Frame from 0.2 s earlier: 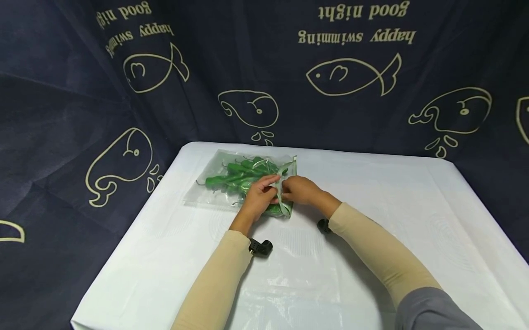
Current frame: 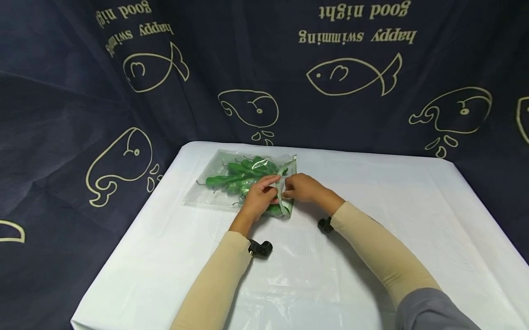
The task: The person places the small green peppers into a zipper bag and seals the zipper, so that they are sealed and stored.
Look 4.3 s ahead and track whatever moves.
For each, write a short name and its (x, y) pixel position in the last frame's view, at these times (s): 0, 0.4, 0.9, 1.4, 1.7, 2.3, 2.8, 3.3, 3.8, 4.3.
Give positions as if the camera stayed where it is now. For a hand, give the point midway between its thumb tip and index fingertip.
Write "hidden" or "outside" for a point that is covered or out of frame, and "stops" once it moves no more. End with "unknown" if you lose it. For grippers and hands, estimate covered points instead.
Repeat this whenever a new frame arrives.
left hand: (280, 183) (286, 186) (298, 205) (300, 216) (295, 173) (299, 157) (298, 161) stops
right hand: (287, 194) (301, 166) (297, 164) stops

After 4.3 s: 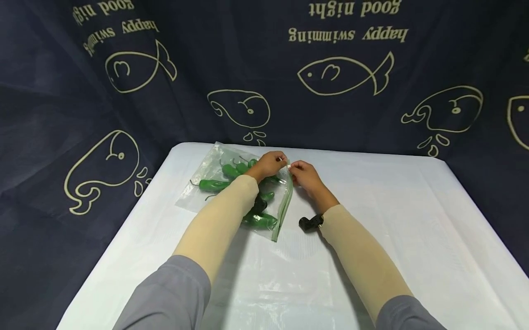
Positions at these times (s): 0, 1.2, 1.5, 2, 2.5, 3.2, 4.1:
left hand: (287, 163) (277, 157) stops
right hand: (289, 169) (284, 184) (283, 189) (283, 198) (282, 209) (280, 221) (280, 235)

